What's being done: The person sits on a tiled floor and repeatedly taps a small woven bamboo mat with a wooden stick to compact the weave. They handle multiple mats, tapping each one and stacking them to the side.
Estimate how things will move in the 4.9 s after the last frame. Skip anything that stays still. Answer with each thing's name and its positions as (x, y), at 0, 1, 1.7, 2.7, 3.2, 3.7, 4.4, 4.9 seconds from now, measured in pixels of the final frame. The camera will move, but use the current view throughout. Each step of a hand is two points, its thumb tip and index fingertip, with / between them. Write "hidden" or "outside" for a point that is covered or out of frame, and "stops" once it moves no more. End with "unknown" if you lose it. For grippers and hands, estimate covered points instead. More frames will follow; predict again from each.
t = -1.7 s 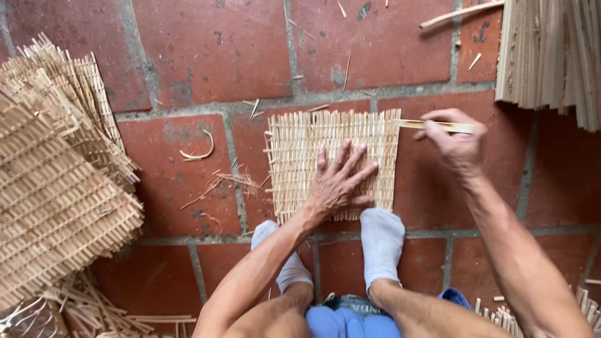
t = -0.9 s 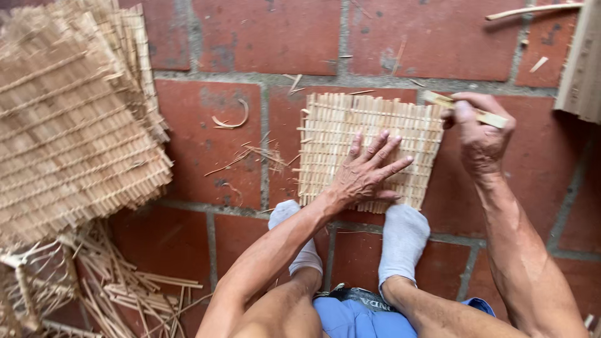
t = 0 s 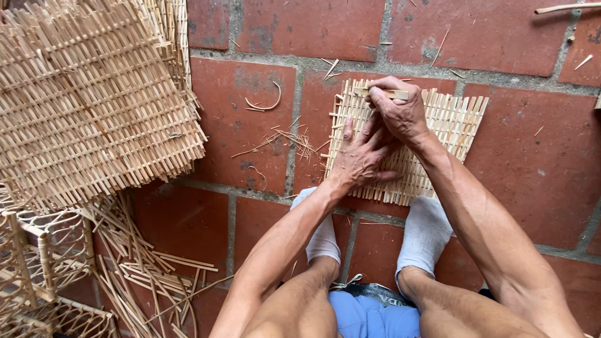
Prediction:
flat wooden stick: (381, 93) (458, 208) (392, 189) (376, 185) (359, 176) (445, 197) (488, 152) (488, 155)
woven bamboo mat: (402, 144) (402, 144) (402, 144) (402, 144) (402, 144) (402, 144) (397, 140) (390, 154)
left hand: (398, 177)/(401, 135) (423, 175)/(444, 146) (378, 158)/(392, 125) (376, 159)/(392, 122) (375, 157)/(391, 122) (399, 166)/(413, 139) (329, 148)/(324, 130) (323, 150)/(325, 141)
right hand: (373, 89)/(369, 86) (443, 204)/(443, 201) (380, 190)/(380, 187) (360, 182)/(364, 182) (348, 176)/(349, 175) (432, 194)/(432, 194) (471, 155)/(466, 155) (456, 161)/(453, 158)

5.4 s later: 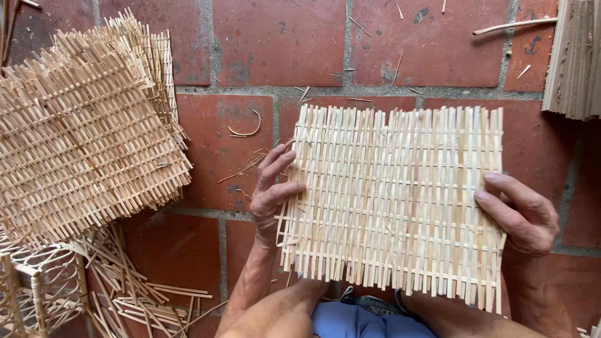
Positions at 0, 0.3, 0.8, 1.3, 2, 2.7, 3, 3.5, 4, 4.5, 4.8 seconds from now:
flat wooden stick: (502, 241) (512, 245) hidden hidden hidden (493, 159) (460, 131) (443, 122) (380, 115) (355, 111) (413, 93)
woven bamboo mat: (393, 199) (394, 201) hidden hidden (568, 263) stops
woven bamboo mat: (83, 146) (83, 146) (83, 146) (51, 132) (327, 154) (373, 155) stops
left hand: (309, 195)/(305, 188) (307, 199)/(303, 188) (99, 159)/(82, 150) (41, 167)/(11, 180) (266, 177)/(260, 155) (368, 181)/(366, 158) (414, 199)/(421, 167) (401, 200)/(410, 165) (385, 191)/(383, 154) (374, 187)/(368, 155) (373, 193)/(372, 156)
right hand: (477, 201)/(479, 193) (486, 208)/(491, 197) unknown

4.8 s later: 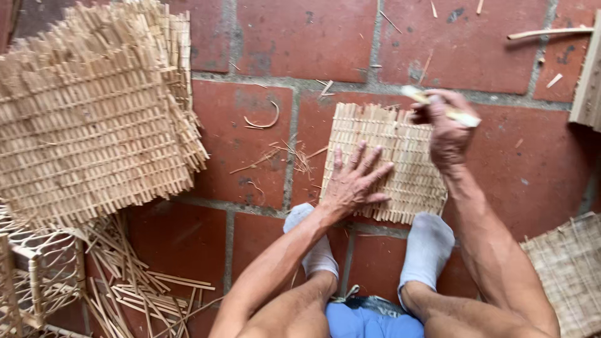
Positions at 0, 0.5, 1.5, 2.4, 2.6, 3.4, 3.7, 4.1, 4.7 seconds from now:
flat wooden stick: (440, 106) (461, 140) (418, 123) (387, 115) (382, 117) (446, 232) (451, 232) (446, 228) (418, 220)
left hand: (388, 201)/(391, 164) (418, 200)/(429, 167) (414, 197)/(423, 163) (390, 194)/(395, 161) (390, 194)/(396, 161) (420, 197)/(436, 167) (418, 196)/(436, 168) (418, 196)/(439, 173) (401, 189)/(420, 160)
right hand: (430, 103)/(423, 101) (449, 134)/(444, 130) (409, 119)/(403, 117) (379, 114)/(374, 110) (376, 112)/(372, 112) (434, 228)/(432, 223) (438, 224)/(437, 222) (432, 222)/(433, 220) (406, 216)/(406, 213)

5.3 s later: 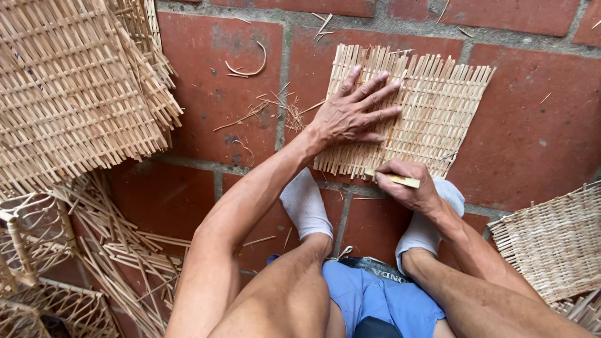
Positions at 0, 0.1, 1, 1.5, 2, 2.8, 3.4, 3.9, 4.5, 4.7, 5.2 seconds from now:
flat wooden stick: (392, 177) (391, 177) (365, 168) (354, 165) (520, 140) (492, 133) hidden hidden hidden (166, 62) (439, 78)
woven bamboo mat: (399, 117) (399, 117) (399, 117) (399, 117) (399, 117) (404, 126) (593, 250) stops
woven bamboo mat with protruding strips: (66, 99) (66, 99) (66, 99) (66, 99) (66, 99) (66, 99) (66, 99) (66, 99) (16, 64) outside (319, 77)
left hand: (383, 143)/(405, 104) (383, 144)/(405, 105) (376, 145)/(396, 101) (374, 143)/(395, 102) (357, 136)/(355, 96) (349, 148)/(343, 106) unknown
right hand: (378, 175)/(379, 172) (377, 175)/(379, 173) (352, 165)/(354, 163) (344, 164)/(345, 163) (483, 132)/(472, 134) (456, 142)/(461, 137) outside (457, 113)/(460, 98) (151, 85)/(141, 83) (140, 80)/(140, 62) (405, 88)/(404, 72)

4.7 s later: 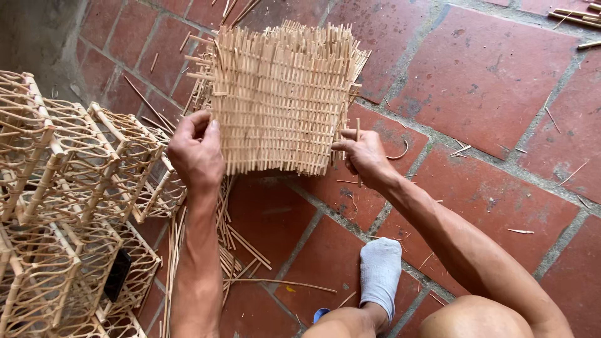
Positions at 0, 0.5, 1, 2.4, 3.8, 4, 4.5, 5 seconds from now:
flat wooden stick: (358, 141) (580, 248) (596, 310) outside (589, 249) (586, 250) (550, 225) (543, 222)
woven bamboo mat with protruding strips: (277, 105) (478, 203) (512, 258) (517, 257) stops
left hand: (215, 121)/(211, 113) (387, 196)/(386, 182) (455, 242)/(446, 205) (538, 337)/(574, 315) (522, 316)/(550, 283) (521, 314)/(549, 280) (507, 299)/(533, 263) (505, 297)/(525, 262)
right hand: (338, 143)/(339, 133) (542, 241)/(543, 229) (575, 299)/(574, 304) outside (580, 241)/(576, 234) (581, 239)/(573, 236) (542, 220)/(538, 214) (538, 215)/(531, 211)

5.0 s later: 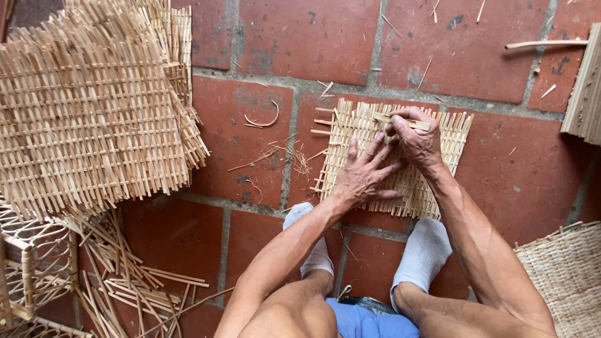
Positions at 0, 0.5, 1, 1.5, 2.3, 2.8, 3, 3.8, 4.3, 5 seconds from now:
flat wooden stick: (401, 122) (381, 116) (371, 112) (408, 107) (469, 119) (471, 140) (491, 160) (453, 225) (426, 225) (405, 217)
left hand: (399, 197)/(403, 161) (392, 195)/(396, 157) (390, 197)/(396, 156) (392, 196)/(398, 158) (399, 197)/(403, 160) (407, 196)/(418, 166) (407, 197)/(418, 166) (423, 193)/(440, 176) (411, 192)/(431, 164) (391, 178)/(409, 148)
right hand: (395, 117)/(390, 115) (375, 115)/(372, 109) (366, 109)/(362, 104) (403, 100)/(395, 100) (464, 110)/(455, 110) (468, 132)/(461, 129) (487, 152)/(478, 150) (446, 222)/(443, 219) (417, 222)/(417, 219) (397, 216)/(397, 214)

